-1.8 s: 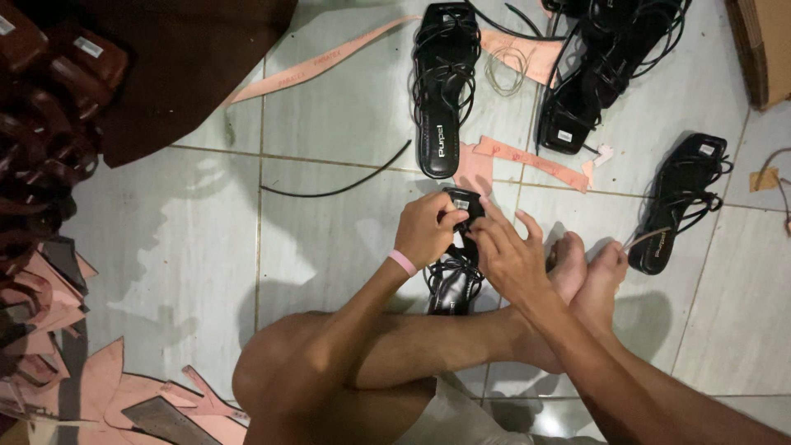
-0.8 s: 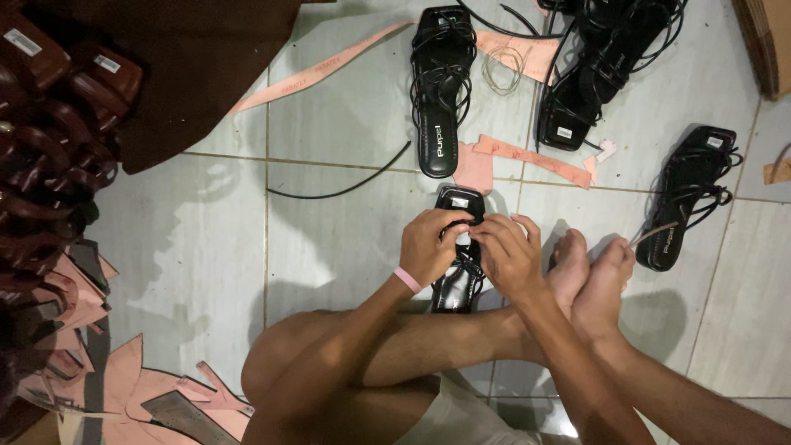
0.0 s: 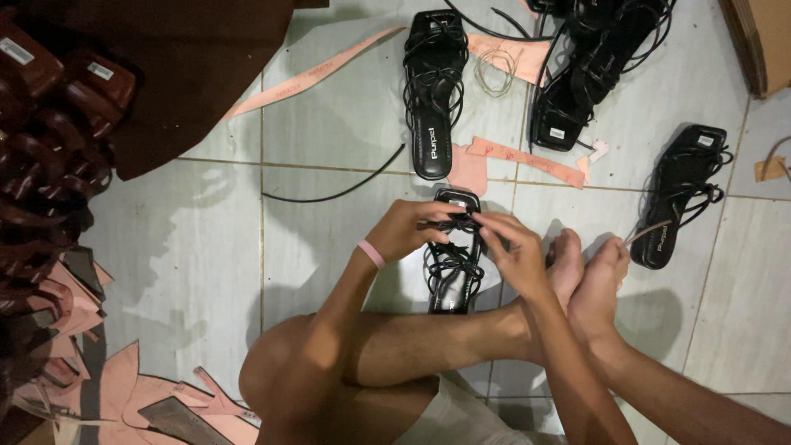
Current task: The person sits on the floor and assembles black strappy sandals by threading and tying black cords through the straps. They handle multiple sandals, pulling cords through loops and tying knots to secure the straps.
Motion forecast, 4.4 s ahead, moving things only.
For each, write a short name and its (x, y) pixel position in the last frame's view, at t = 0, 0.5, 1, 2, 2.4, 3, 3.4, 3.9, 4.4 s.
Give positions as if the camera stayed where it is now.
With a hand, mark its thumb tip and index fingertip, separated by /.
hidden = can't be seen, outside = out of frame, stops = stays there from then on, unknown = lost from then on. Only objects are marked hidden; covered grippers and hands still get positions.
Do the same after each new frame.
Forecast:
black strappy sandal: (454, 260) (454, 256) (454, 258) (456, 258) (466, 262) (450, 271) (457, 279) (471, 268) (460, 261)
left hand: (444, 240)/(461, 207) (451, 242)/(464, 216) (456, 240)/(467, 219) (445, 234)/(451, 213) (415, 210)/(412, 187) (439, 209)/(436, 204) (448, 210)/(445, 212) (464, 215)/(462, 212) (456, 208)/(452, 213)
right hand: (482, 231)/(476, 215) (479, 223)/(475, 217) (477, 218)/(475, 216) (481, 241)/(479, 224) (491, 239)/(497, 221) (457, 245)/(471, 230) (471, 252)/(483, 238) (475, 242)/(490, 228) (465, 231)/(475, 220)

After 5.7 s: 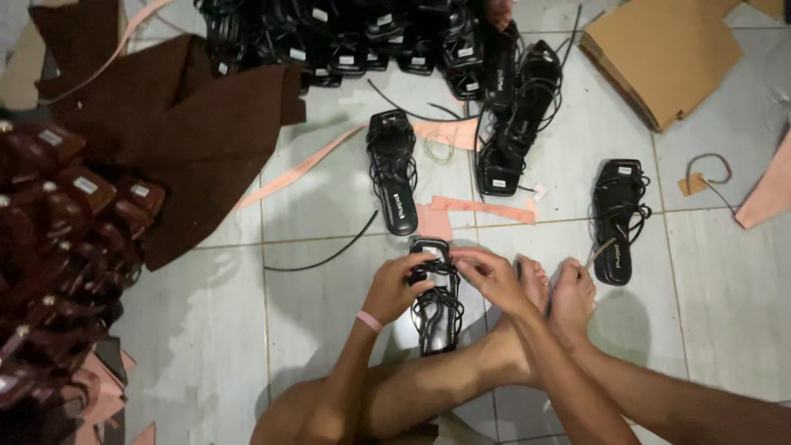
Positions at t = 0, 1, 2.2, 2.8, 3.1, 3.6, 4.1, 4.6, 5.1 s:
black strappy sandal: (435, 300) (423, 313) (413, 291) (424, 280) (436, 277) (450, 266) (465, 263) (572, 171) (572, 171)
left hand: (431, 284)/(429, 260) (422, 281)/(420, 272) (412, 262)/(405, 261) (423, 304)/(405, 279) (445, 299)/(430, 281) (459, 304)/(453, 292) (481, 297)/(469, 290) (389, 298)/(382, 282) (410, 293)/(402, 280)
right hand: (457, 269)/(450, 251) (435, 274)/(431, 272) (420, 276)/(424, 271) (445, 258)/(444, 248) (446, 261)/(446, 248) (459, 255)/(467, 240) (479, 254)/(487, 242) (617, 190)/(612, 187) (582, 250)/(590, 263)

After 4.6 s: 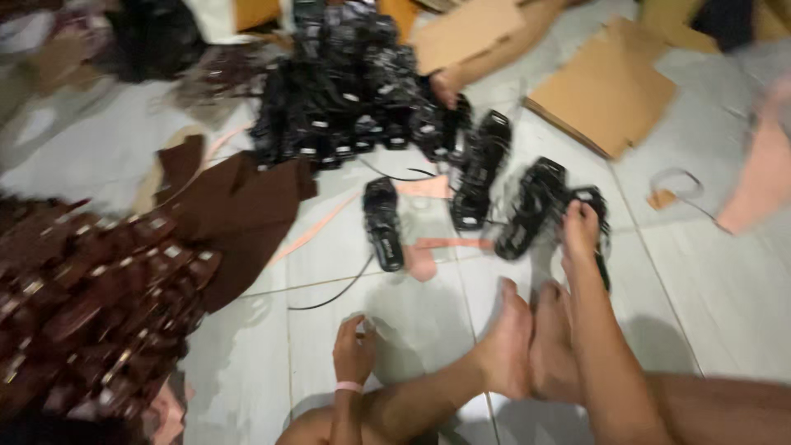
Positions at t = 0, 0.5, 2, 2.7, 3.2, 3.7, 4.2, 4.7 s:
black strappy sandal: (486, 155) (486, 155) (486, 155) (486, 155) (486, 155) (486, 155) (486, 137) (428, 249)
black strappy sandal: (470, 201) (470, 201) (470, 201) (470, 201) (470, 201) (470, 201) (474, 196) (427, 314)
black cord: (337, 294) (337, 294) (387, 244) (385, 230) (464, 78) (406, 165) (525, 135) (481, 272)
left hand: (373, 324)/(365, 311) (393, 319)/(386, 309) (352, 276)/(349, 268) (357, 282)/(345, 261) (333, 274)/(328, 268) (332, 273)/(334, 268) (340, 275)/(340, 271) (335, 274)/(330, 268)
right hand: (577, 203)/(574, 202) (556, 263)/(571, 275) (371, 243)/(364, 246) (378, 258)/(375, 257) (424, 112)/(441, 109) (364, 190)/(378, 177) (471, 156)/(522, 155) (420, 292)/(453, 281)

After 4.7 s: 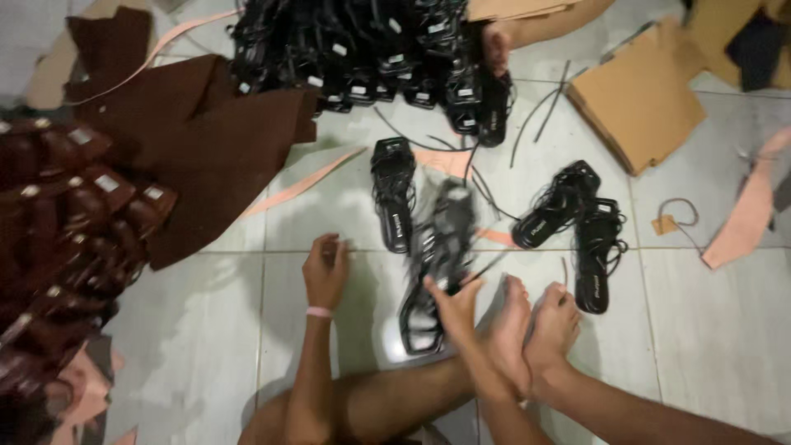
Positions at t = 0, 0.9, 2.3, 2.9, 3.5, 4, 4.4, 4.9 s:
black strappy sandal: (445, 237) (438, 268) (407, 312) (408, 320) (404, 296) stops
black strappy sandal: (424, 300) (385, 336) (291, 277) stops
black cord: (486, 268) (495, 267) (469, 281) (456, 251) (419, 248) (416, 249) (412, 250) (403, 260)
left hand: (342, 247)/(336, 238) (391, 337)/(403, 297) (404, 315)/(405, 299) (402, 328)/(404, 320) (405, 318)/(404, 300) (406, 316)/(417, 313) stops
right hand: (428, 281)/(461, 274) (461, 278)/(477, 280) (463, 294)/(462, 294) (444, 259)/(449, 259) (417, 274)/(419, 265) (412, 277)/(417, 264) (410, 279)/(415, 262) (409, 284)/(414, 259)

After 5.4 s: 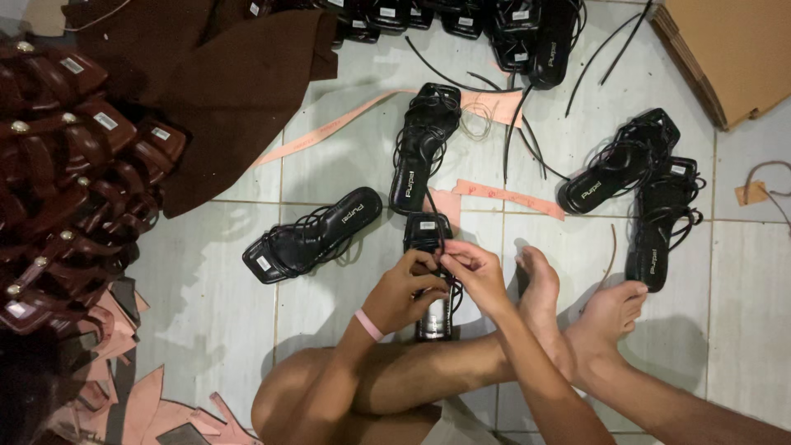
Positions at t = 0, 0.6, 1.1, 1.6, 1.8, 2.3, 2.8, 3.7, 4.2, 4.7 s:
black cord: (440, 241) (459, 296) (468, 330) (468, 332) (468, 332) (471, 333) (461, 316) (441, 301) (435, 304) (428, 289)
left hand: (441, 298)/(442, 290) (439, 295)/(441, 286) (437, 288)/(438, 279) (438, 291)/(439, 284) (436, 295)/(439, 287) (439, 305)/(442, 295) (435, 293)/(427, 288) (435, 286)/(422, 284) (436, 283)/(425, 280) (433, 272)/(425, 272)
right hand: (444, 258)/(440, 243) (480, 276)/(456, 287) (459, 307)/(459, 287) (458, 310)/(460, 295) (461, 312)/(463, 298) (465, 314)/(468, 297) (481, 287)/(480, 276) (442, 309)/(443, 311) (422, 320)/(423, 313) (423, 305)/(427, 298)

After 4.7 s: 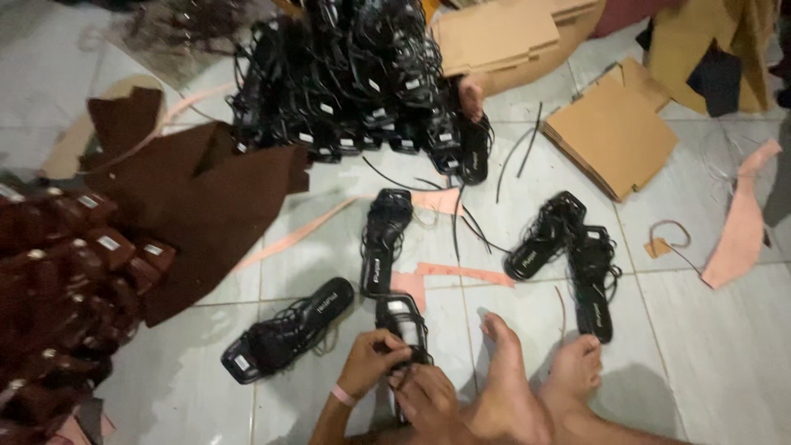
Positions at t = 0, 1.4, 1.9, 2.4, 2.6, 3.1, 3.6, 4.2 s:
black cord: (405, 371) (423, 364) (450, 384) (447, 380) (446, 384) (442, 378) (450, 387) (453, 378)
left hand: (408, 354)/(401, 356) (411, 354)/(410, 356) (407, 355)/(407, 356) (407, 348)/(408, 351) (401, 346)/(401, 351) (397, 346)/(398, 347) (401, 348)/(401, 351) (414, 369)/(411, 341)
right hand: (402, 387)/(405, 378) (445, 379)/(446, 382) (492, 409)/(492, 413) (441, 376)/(428, 366) (433, 380)/(425, 373) (433, 380)/(428, 365) (423, 376)/(418, 369) (427, 371)/(421, 366)

